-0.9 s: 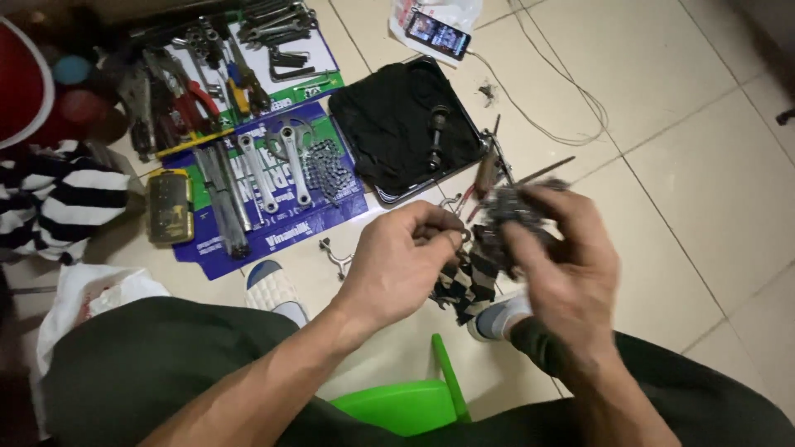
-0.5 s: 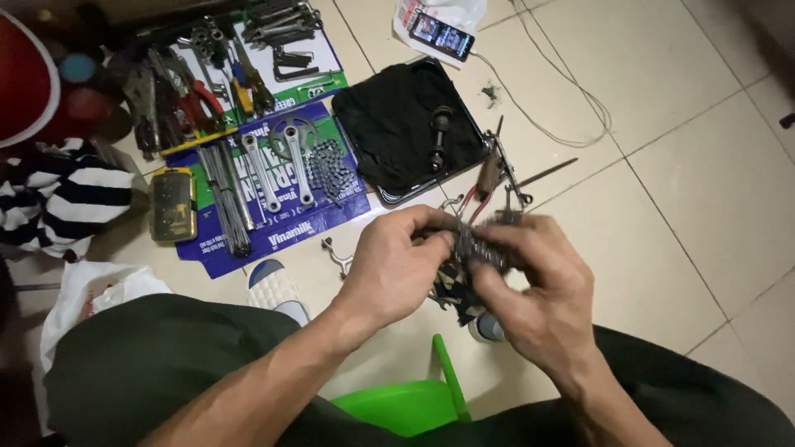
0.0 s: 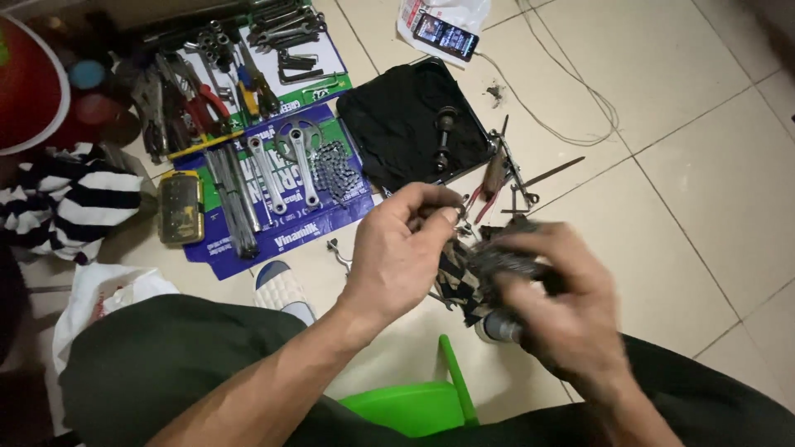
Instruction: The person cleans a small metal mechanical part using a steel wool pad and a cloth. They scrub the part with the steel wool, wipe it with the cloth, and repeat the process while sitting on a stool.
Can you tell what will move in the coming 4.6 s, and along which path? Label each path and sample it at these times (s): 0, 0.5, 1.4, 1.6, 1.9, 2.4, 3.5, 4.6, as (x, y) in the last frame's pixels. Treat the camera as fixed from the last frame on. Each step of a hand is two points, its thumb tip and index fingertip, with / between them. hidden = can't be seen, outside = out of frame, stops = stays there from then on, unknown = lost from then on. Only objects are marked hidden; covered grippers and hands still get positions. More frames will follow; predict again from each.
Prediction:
steel wool pad: (507, 264) (511, 240) (524, 245) (504, 248) (512, 248) (508, 246) (502, 255) (515, 246)
small ring-shaped metal part: (457, 214) (471, 226) (471, 229) (473, 233) (475, 237) (477, 238) (474, 229) (471, 232)
left hand: (447, 219)/(461, 209) (458, 235)/(465, 224) (459, 234)/(471, 225) (464, 239)/(480, 227) (462, 246)/(475, 232) (467, 250)/(479, 234) (463, 234)/(474, 228) (457, 234)/(471, 233)
right hand: (507, 283)/(495, 245) (520, 242)/(519, 200) (524, 248)/(526, 215) (495, 262)/(494, 225) (503, 258)/(507, 225) (493, 245)/(503, 218) (498, 253)/(495, 226) (513, 247)/(518, 209)

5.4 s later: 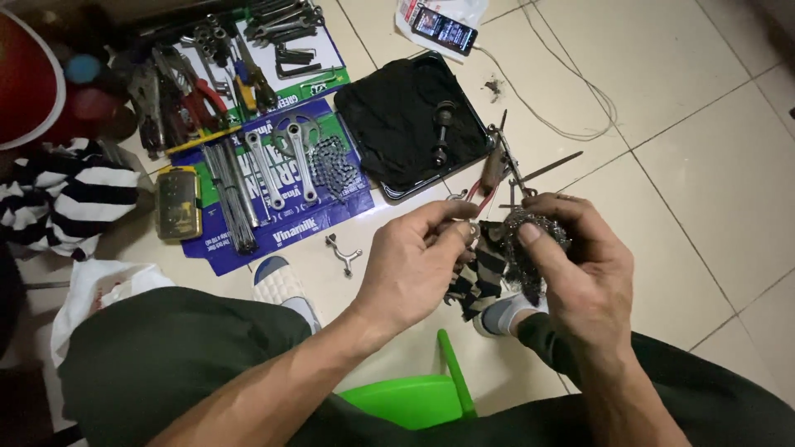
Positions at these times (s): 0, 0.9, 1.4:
steel wool pad: (534, 246) (505, 252) (510, 248)
left hand: (463, 231)/(481, 217) (467, 239)/(483, 235) (465, 248)/(479, 240)
right hand: (528, 235)/(528, 210) (496, 253)/(503, 225) (486, 262)/(491, 236)

